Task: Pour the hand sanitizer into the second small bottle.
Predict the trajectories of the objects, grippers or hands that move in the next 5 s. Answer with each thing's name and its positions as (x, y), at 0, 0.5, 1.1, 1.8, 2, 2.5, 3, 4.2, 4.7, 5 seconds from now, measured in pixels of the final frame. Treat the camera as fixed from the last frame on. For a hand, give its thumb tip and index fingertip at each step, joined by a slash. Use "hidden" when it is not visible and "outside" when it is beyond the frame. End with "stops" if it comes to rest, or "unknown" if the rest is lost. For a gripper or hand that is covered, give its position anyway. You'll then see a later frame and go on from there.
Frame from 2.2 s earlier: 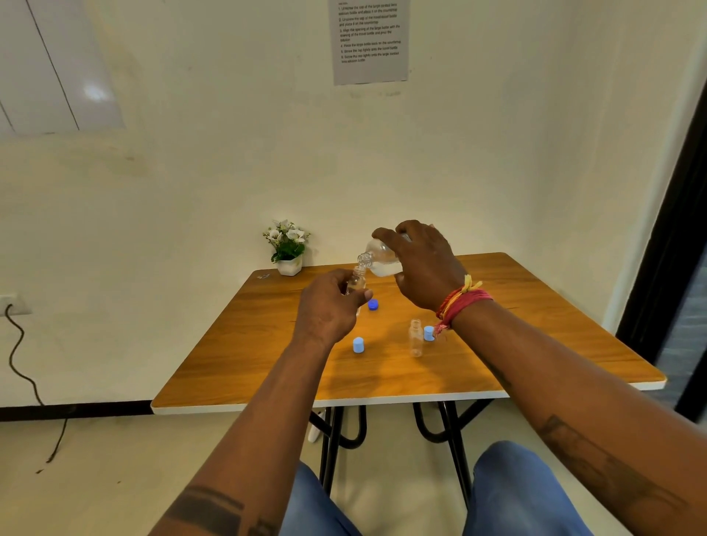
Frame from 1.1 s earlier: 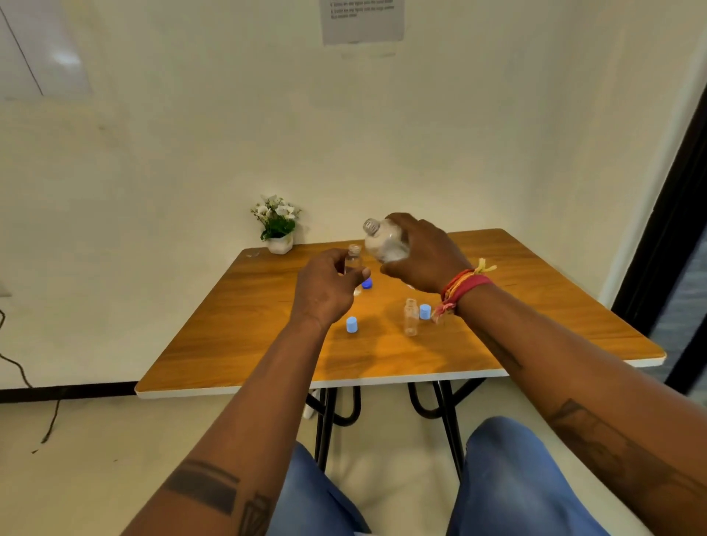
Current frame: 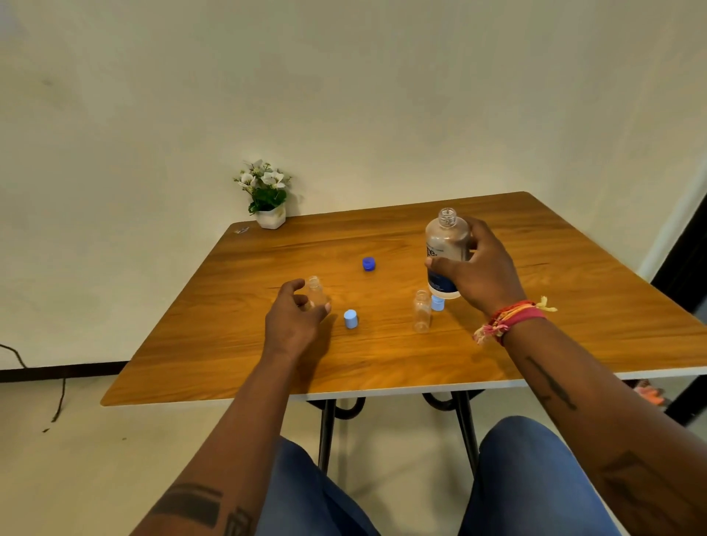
large clear sanitizer bottle with blue label: (446, 255) (479, 282) (476, 297) (450, 275) (434, 265) (427, 260) (428, 250) (437, 246) stops
small clear bottle: (422, 311) (422, 311) (422, 311) (398, 294) (388, 290) (381, 294) stops
left hand: (329, 299)/(302, 276) (343, 306)/(328, 297) (435, 306)/(403, 277) (412, 298)/(400, 285) (404, 294)/(386, 268) (398, 296)/(381, 271) (396, 292)/(378, 263) (396, 294)/(379, 267) stops
right hand: (428, 259)/(453, 219) (456, 283)/(484, 239) (454, 301)/(481, 254) (445, 303)/(446, 243) (436, 294)/(429, 232) (431, 289)/(417, 229) (431, 283)/(415, 220) (442, 279)/(417, 220) stops

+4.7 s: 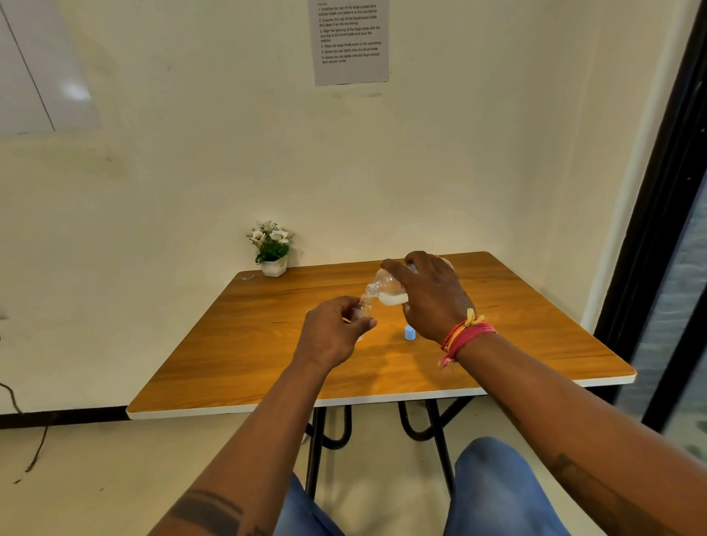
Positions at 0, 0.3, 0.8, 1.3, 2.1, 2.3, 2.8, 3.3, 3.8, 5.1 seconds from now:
large clear sanitizer bottle with blue label: (403, 282) (403, 280) (402, 279) (402, 279) (402, 282) (402, 282) (403, 281) (401, 283) (400, 286) (451, 325)
small clear bottle: (361, 314) (361, 314) (360, 314) (360, 316) (360, 319) (360, 319) (361, 317) (361, 319) (360, 320) (367, 347)
left hand: (374, 316)/(364, 299) (375, 315)/(364, 298) (374, 314)/(363, 297) (373, 316)/(362, 299) (374, 317)/(365, 303) (374, 318)/(365, 302) (373, 318)/(364, 301) (373, 318)/(362, 301) (372, 319)/(360, 302) (377, 347)/(367, 332)
right hand: (407, 305)/(388, 262) (408, 304)/(389, 260) (408, 304)/(388, 261) (406, 303)/(386, 262) (407, 305)/(386, 263) (408, 304)/(386, 262) (405, 305)/(386, 261) (405, 306)/(386, 262) (404, 309)/(386, 267) (438, 357)/(468, 329)

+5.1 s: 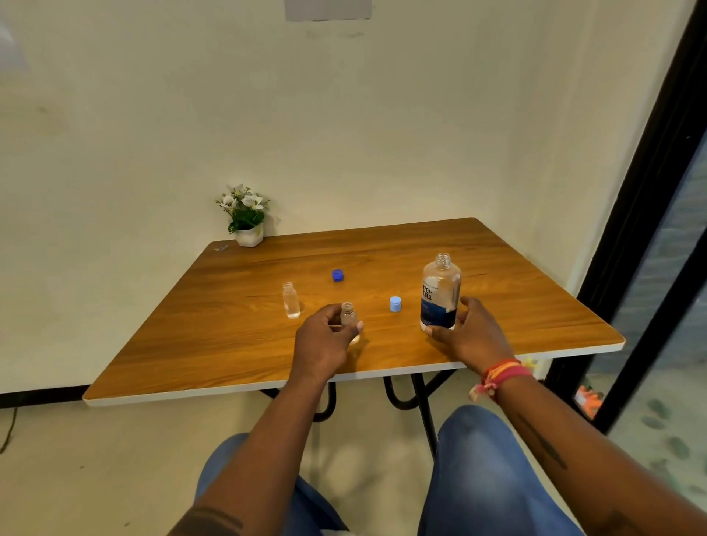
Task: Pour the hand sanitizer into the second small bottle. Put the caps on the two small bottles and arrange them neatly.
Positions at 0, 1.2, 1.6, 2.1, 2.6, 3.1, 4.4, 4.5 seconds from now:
small clear bottle: (349, 322) (292, 326) (296, 328) stops
small light blue cap: hidden (317, 316) (295, 301) (288, 307) (289, 310) (287, 308) (289, 309) (291, 311)
left hand: (360, 321)/(349, 306) (301, 322)/(292, 308) (301, 326)/(294, 311) (302, 327)/(300, 317) (292, 324)/(298, 310) (293, 327)/(297, 317) (296, 326)/(298, 311) (296, 327)/(299, 311)
right hand: (425, 330)/(457, 299) (314, 317)/(305, 304) (297, 302)/(286, 290) (284, 307)/(282, 300) (280, 319)/(283, 302) (274, 312)/(290, 293) (284, 319)/(285, 302) (287, 321)/(288, 305)

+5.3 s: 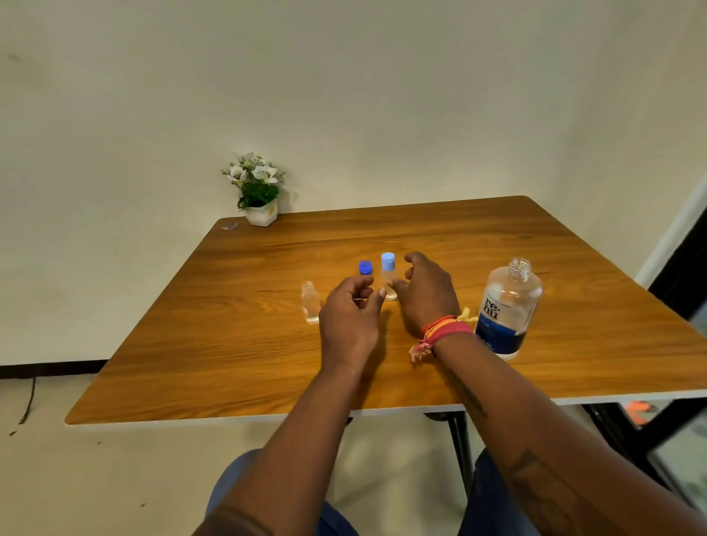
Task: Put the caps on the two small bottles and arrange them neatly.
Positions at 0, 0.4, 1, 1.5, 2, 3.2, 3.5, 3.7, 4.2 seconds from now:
left hand: (380, 286)/(370, 273) (385, 295)/(379, 285) (309, 303)/(283, 284) (318, 306)/(317, 303) (318, 305)/(317, 300) (318, 303)/(317, 296) (314, 303)/(317, 296) stops
right hand: (392, 280)/(406, 255) (422, 311)/(426, 299) (311, 273)/(303, 261) (304, 287)/(297, 274) (303, 288)/(305, 275) (299, 293)/(301, 267) (295, 295)/(300, 266) (291, 296)/(304, 266) (302, 288)/(303, 274)

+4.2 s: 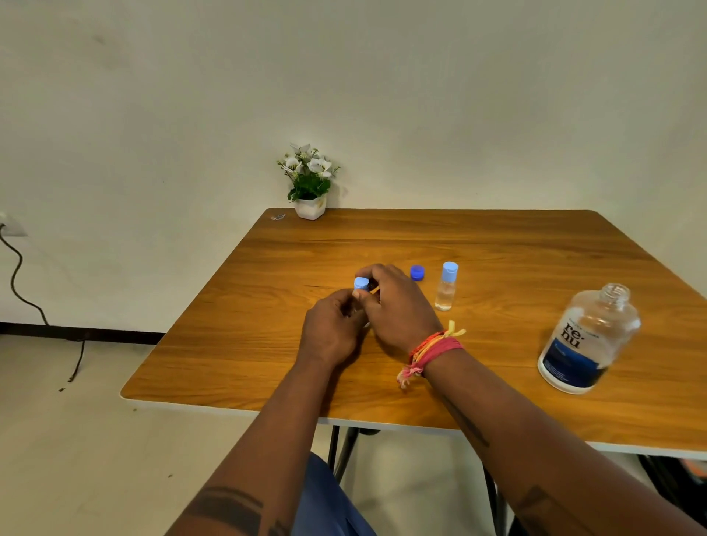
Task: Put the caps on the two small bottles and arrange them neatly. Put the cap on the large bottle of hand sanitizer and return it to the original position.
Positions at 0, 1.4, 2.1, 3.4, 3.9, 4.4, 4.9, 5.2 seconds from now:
small clear bottle: (446, 291) (446, 291) (446, 291) (386, 294) stops
small light blue cap: (450, 272) (450, 272) (450, 272) (386, 275) stops
dark blue cap: (416, 272) (416, 272) (416, 272) (416, 272) (416, 272) (420, 276) (497, 270) (653, 269)
left hand: (365, 305)/(369, 301) (364, 305)/(370, 296) (382, 314)/(353, 281) (361, 295)/(356, 288) (363, 303)/(326, 269) (360, 298)/(317, 269) (407, 302)/(365, 280) (591, 317)/(541, 268)
right hand: (357, 289)/(359, 274) (356, 289)/(362, 276) (412, 294)/(405, 281) (380, 296)/(387, 281) (419, 282)/(414, 256) (420, 284)/(419, 272) (482, 259)/(480, 248) (624, 266)/(655, 251)

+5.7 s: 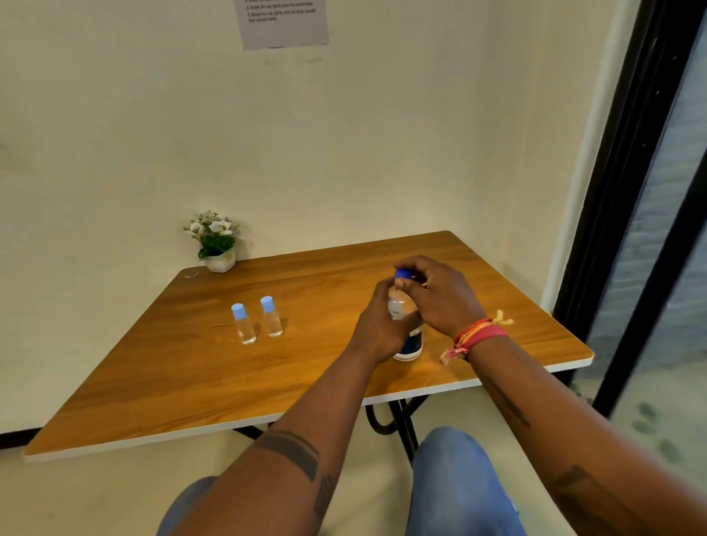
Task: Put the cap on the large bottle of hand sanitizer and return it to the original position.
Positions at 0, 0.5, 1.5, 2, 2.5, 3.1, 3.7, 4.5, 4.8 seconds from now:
large clear sanitizer bottle with blue label: (404, 320) (398, 325) (390, 325) (390, 324) (391, 325) (369, 326) (302, 282) (252, 243) (253, 247)
dark blue cap: (403, 275) (395, 280) (388, 281) (388, 280) (389, 283) (363, 283) (293, 239) (243, 214) (245, 219)
left hand: (427, 314)/(402, 277) (419, 319)/(393, 281) (404, 326)/(382, 284) (397, 323)/(383, 284) (398, 320)/(387, 289) (391, 317)/(369, 286) (265, 258)/(244, 243) (223, 250)/(220, 246) (236, 258)/(231, 252)
right hand: (400, 279)/(395, 265) (381, 284)/(393, 252) (375, 285)/(387, 278) (385, 282)/(385, 272) (379, 287)/(391, 271) (366, 344)/(376, 288) (287, 290)/(304, 249) (241, 248)/(254, 224) (243, 250)/(257, 228)

